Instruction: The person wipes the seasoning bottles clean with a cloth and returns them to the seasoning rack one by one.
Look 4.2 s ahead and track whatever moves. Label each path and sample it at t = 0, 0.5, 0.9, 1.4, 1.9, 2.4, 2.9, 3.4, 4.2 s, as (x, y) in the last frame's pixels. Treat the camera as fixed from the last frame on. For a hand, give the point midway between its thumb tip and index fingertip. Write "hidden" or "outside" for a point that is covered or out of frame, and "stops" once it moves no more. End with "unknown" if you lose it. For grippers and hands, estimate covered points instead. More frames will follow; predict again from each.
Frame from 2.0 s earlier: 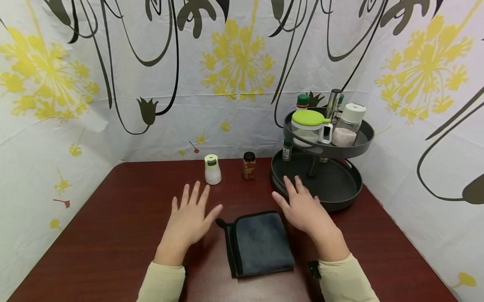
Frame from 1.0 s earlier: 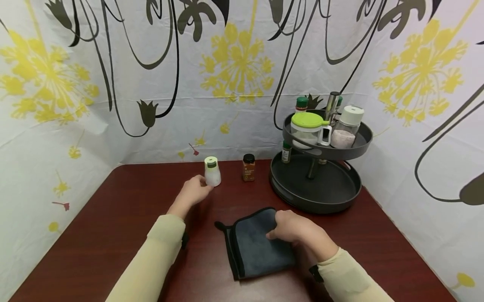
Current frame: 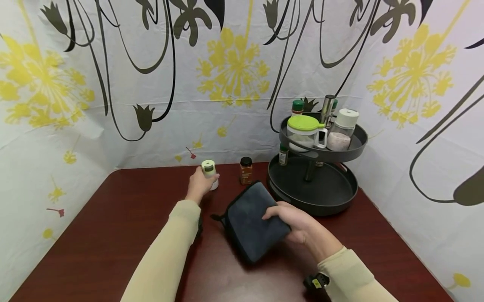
white seasoning bottle with pale yellow cap: (209, 174) (207, 170) (221, 176) (234, 194) (236, 196) (234, 195) (233, 190) (231, 190) (227, 194)
dark gray folded cloth: (255, 222) (258, 205) (257, 186) (257, 182) (244, 175) (243, 178) (249, 175) (247, 172) (239, 179)
left hand: (214, 172) (214, 167) (231, 169) (246, 190) (251, 193) (248, 192) (248, 188) (246, 185) (243, 189)
right hand: (263, 212) (267, 189) (269, 174) (259, 182) (247, 175) (248, 179) (250, 182) (246, 176) (241, 180)

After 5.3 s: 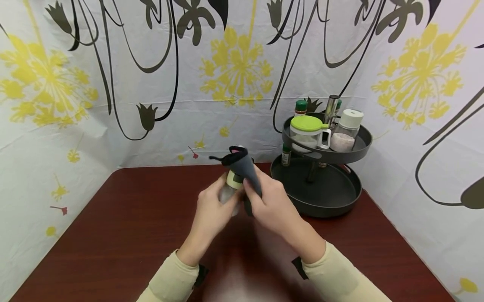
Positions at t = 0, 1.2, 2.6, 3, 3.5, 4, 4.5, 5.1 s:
white seasoning bottle with pale yellow cap: (230, 190) (236, 182) (231, 178) (235, 182) (237, 183) (235, 180) (241, 184) (236, 183)
dark gray folded cloth: (246, 171) (255, 192) (252, 192) (254, 172) (256, 186) (256, 184) (258, 170) (254, 183)
left hand: (245, 185) (242, 171) (235, 164) (243, 169) (244, 169) (242, 166) (251, 172) (243, 169)
right hand: (244, 177) (256, 186) (252, 190) (256, 169) (254, 184) (253, 183) (258, 167) (254, 179)

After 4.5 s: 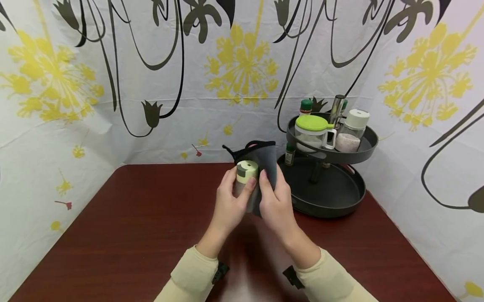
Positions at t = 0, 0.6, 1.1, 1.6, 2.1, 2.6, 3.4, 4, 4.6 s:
white seasoning bottle with pale yellow cap: (246, 183) (240, 181) (239, 179) (241, 182) (234, 178) (233, 181) (239, 183) stops
dark gray folded cloth: (263, 169) (259, 182) (261, 179) (258, 167) (255, 189) (271, 168) (258, 191) (260, 185) (260, 174)
left hand: (255, 171) (248, 168) (247, 166) (250, 169) (240, 164) (239, 167) (246, 168) (244, 165) (248, 169)
right hand: (263, 166) (258, 178) (260, 176) (259, 166) (258, 182) (282, 159) (257, 188) (257, 186) (260, 172)

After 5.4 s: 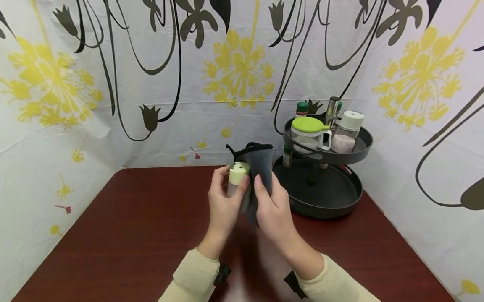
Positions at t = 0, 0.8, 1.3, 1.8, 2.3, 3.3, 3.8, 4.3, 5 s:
dark gray folded cloth: (259, 174) (258, 176) (252, 182) (258, 173) (258, 175) (261, 178) (261, 184) (262, 188) (264, 185)
right hand: (258, 172) (256, 175) (248, 187) (256, 175) (258, 178) (260, 179) (261, 180) (261, 187) (267, 182)

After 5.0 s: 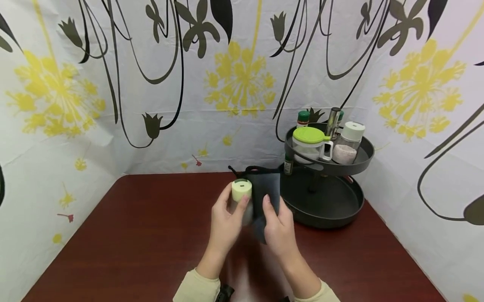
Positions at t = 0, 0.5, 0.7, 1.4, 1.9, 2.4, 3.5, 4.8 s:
dark gray folded cloth: (265, 195) (267, 199) (269, 197) (269, 198) (262, 208) (263, 214) (261, 200) (258, 210)
right hand: (268, 192) (272, 194) (272, 195) (274, 194) (266, 201) (265, 208) (265, 194) (258, 207)

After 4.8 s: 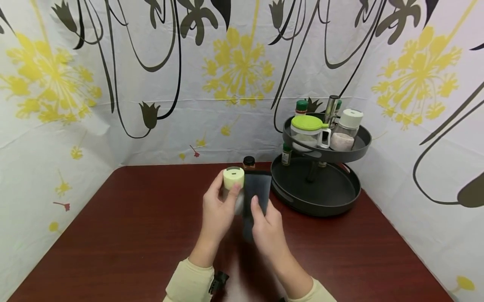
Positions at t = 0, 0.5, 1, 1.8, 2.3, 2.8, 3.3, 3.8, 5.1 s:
white seasoning bottle with pale yellow cap: (234, 190) (231, 191) (236, 189) (232, 189) (236, 194) (234, 193) (244, 192) (243, 189) (239, 188)
dark gray folded cloth: (256, 197) (253, 207) (257, 188) (250, 187) (254, 191) (255, 194) (263, 178) (263, 189) (259, 193)
left hand: (240, 175) (237, 175) (245, 175) (242, 178) (243, 179) (243, 179) (253, 178) (252, 173) (247, 173)
right hand: (256, 194) (261, 195) (257, 188) (250, 189) (254, 185) (253, 192) (265, 174) (264, 183) (258, 186)

